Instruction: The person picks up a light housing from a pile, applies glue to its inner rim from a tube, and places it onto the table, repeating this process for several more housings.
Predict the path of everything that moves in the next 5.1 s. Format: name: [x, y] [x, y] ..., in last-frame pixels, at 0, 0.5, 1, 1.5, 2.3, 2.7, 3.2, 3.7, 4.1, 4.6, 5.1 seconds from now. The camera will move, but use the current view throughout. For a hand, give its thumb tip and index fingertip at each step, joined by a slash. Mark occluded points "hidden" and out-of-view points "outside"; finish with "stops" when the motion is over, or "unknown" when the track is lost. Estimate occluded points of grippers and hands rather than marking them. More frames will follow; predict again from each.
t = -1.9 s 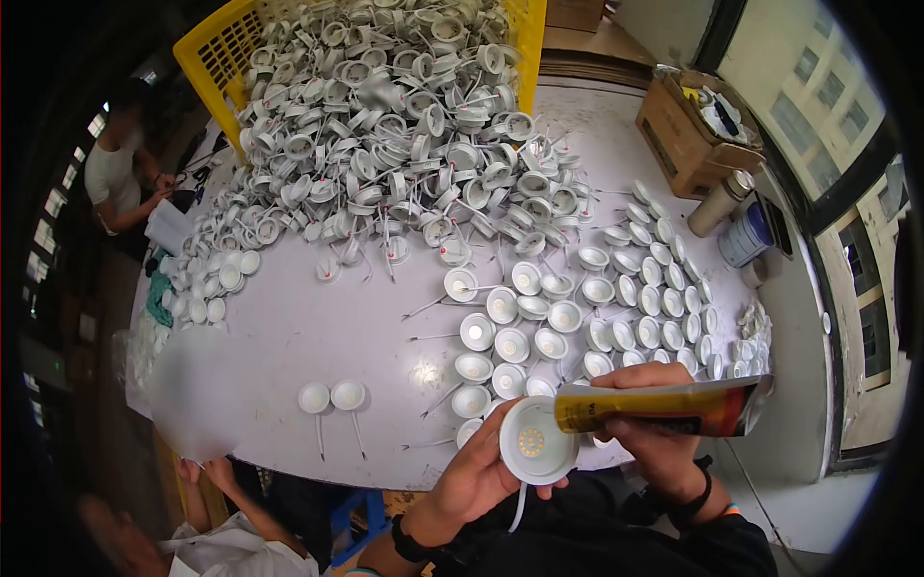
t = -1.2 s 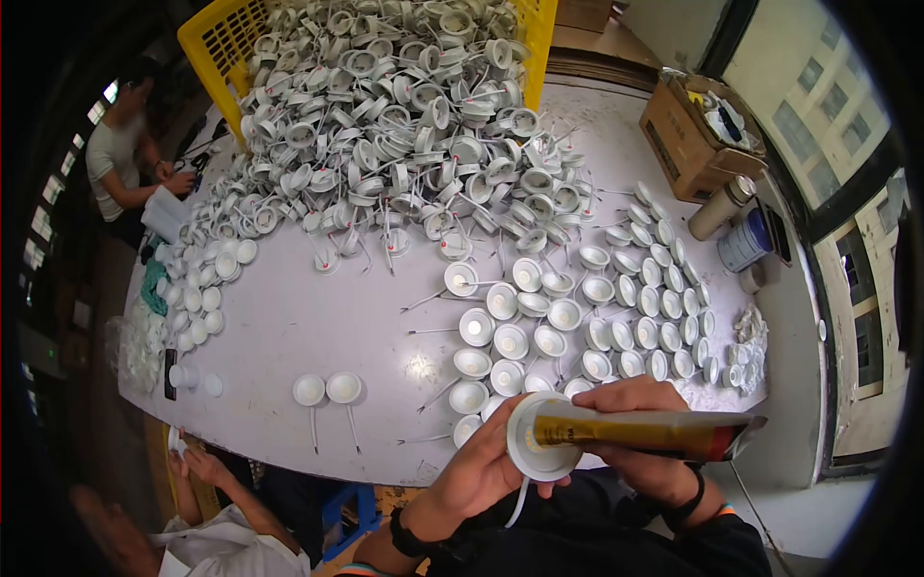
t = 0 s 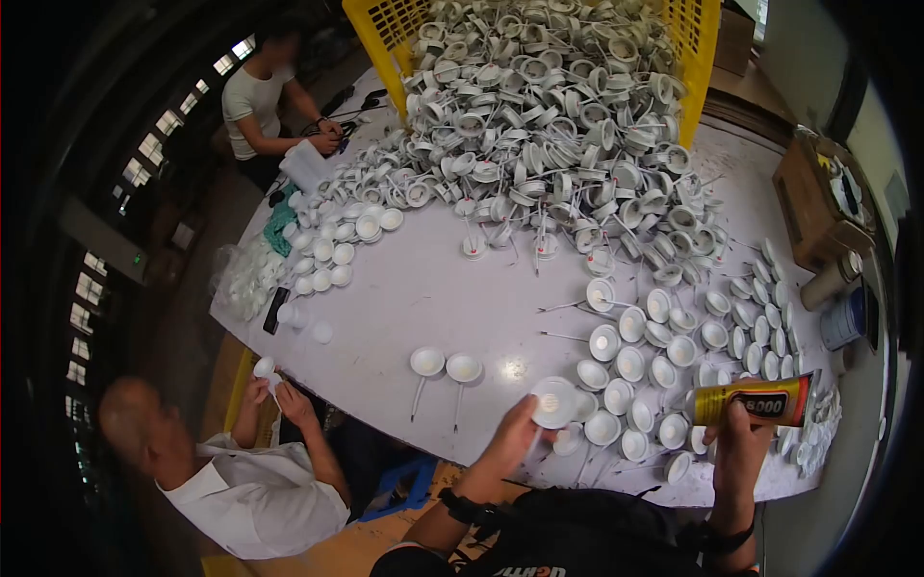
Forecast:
yellow glue tube: [751, 402] [753, 399] [757, 400] [788, 433] [791, 435] [792, 404] [781, 379] [782, 403] [775, 418] [770, 434] [761, 436]
white light housing: [553, 402] [468, 385] [438, 354] stops
white light housing: [601, 294] [601, 294] [601, 294] [601, 294] [601, 294] [601, 294] [581, 291] [602, 357] [627, 410] [637, 454] [640, 453]
left hand: [532, 394]/[561, 394] [455, 374]/[465, 387] [435, 355]/[428, 354] outside [689, 576]/[719, 567] [579, 288]/[575, 285] [573, 288]/[561, 285] [572, 333]/[613, 341] [593, 387]/[631, 386] [613, 441]/[650, 414] [620, 438]/[656, 415]
right hand: [736, 400]/[739, 384] [734, 397]/[733, 390] [740, 396]/[742, 385] [785, 430]/[782, 417] [791, 431]/[787, 416] [790, 400]/[785, 390] [777, 374]/[772, 368] [777, 403]/[771, 389] [769, 417]/[768, 393] [737, 443]/[754, 410] [718, 445]/[738, 410]

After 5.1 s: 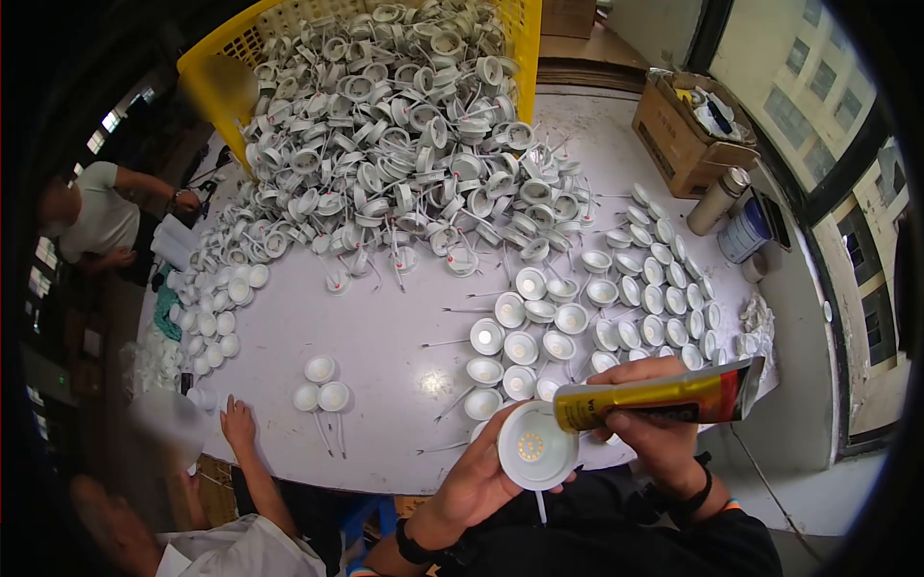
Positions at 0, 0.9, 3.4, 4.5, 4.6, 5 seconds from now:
yellow glue tube: [657, 400] [668, 426] hidden [709, 368] [706, 365] [707, 357]
white light housing: [537, 444] [525, 441] [363, 410] stops
left hand: [495, 443]/[534, 406] [485, 428]/[539, 405] [271, 457]/[272, 441] [260, 491]/[260, 480] unknown
right hand: [605, 424]/[618, 381] [616, 472]/[616, 432] unknown

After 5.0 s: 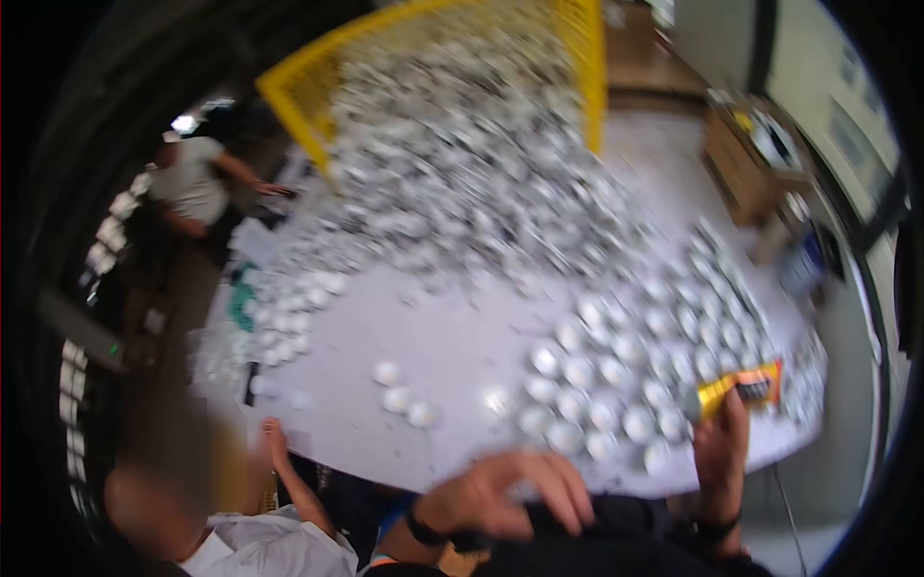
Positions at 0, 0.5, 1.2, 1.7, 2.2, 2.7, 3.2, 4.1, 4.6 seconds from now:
yellow glue tube: [739, 388] [736, 386] [727, 387] [715, 412] [706, 422] [692, 421] [690, 395] [670, 424] [733, 433]
white light housing: [541, 388] [541, 388] [528, 397] [566, 434] [531, 438] [556, 445] [411, 463] [373, 532] [607, 457]
left hand: [515, 520]/[555, 506] [521, 384]/[517, 388] [523, 396]/[536, 407] [507, 412]/[568, 423] [483, 432]/[548, 421] [501, 436]/[558, 411] [363, 468]/[405, 428] [324, 536]/[362, 496] [570, 441]/[616, 418]
right hand: [732, 389]/[723, 373] [737, 383]/[724, 373] [721, 389]/[713, 375] [692, 425]/[696, 395] [673, 440]/[678, 410] [654, 437]/[666, 400] [670, 398]/[677, 363] [642, 436]/[646, 395] [691, 449]/[704, 410]

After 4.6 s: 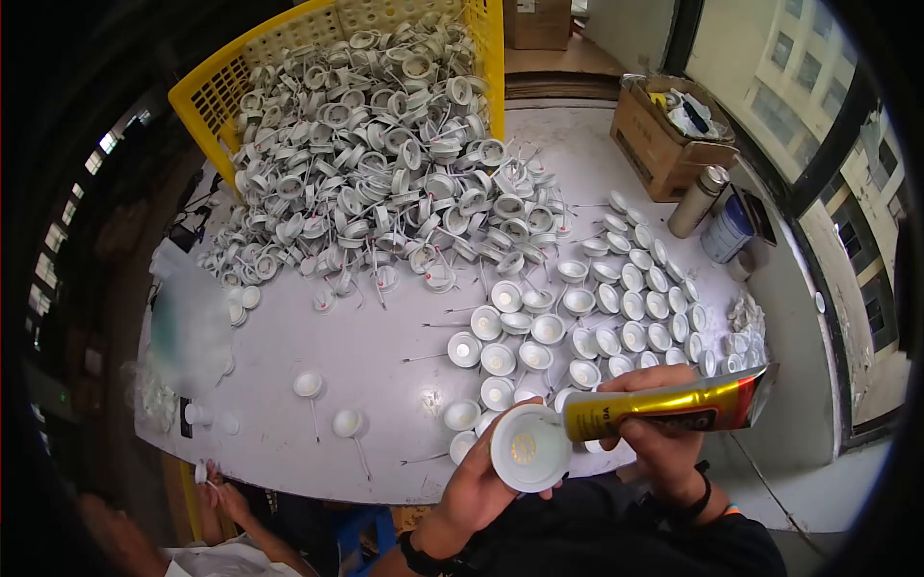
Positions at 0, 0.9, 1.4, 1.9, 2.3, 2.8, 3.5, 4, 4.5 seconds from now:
yellow glue tube: [666, 408] [624, 442] [614, 430] [555, 384] [608, 358] [584, 358] [606, 369] [582, 366] [519, 376]
white light housing: [530, 447] [532, 450] [502, 439] [484, 434] [344, 451] [314, 423] [312, 420] [312, 420] hidden
white light housing: [463, 447] [463, 447] [463, 447] [463, 447] [463, 447] [463, 447] [467, 448] [429, 465] [403, 482]
left hand: [483, 436]/[534, 405] [486, 437]/[540, 411] [459, 427]/[505, 401] [435, 421]/[489, 402] [324, 454]/[347, 444] [291, 433]/[303, 432] [460, 449]/[448, 445] [417, 467]/[417, 460] [398, 490]/[406, 475]
right hand: [618, 431]/[627, 387] [569, 454]/[573, 414] [563, 466]/[566, 428] [518, 401]/[522, 373] [589, 360]/[589, 345] [567, 363]/[564, 348] [591, 368]/[591, 350] [573, 372]/[566, 355] [501, 380]/[495, 371]

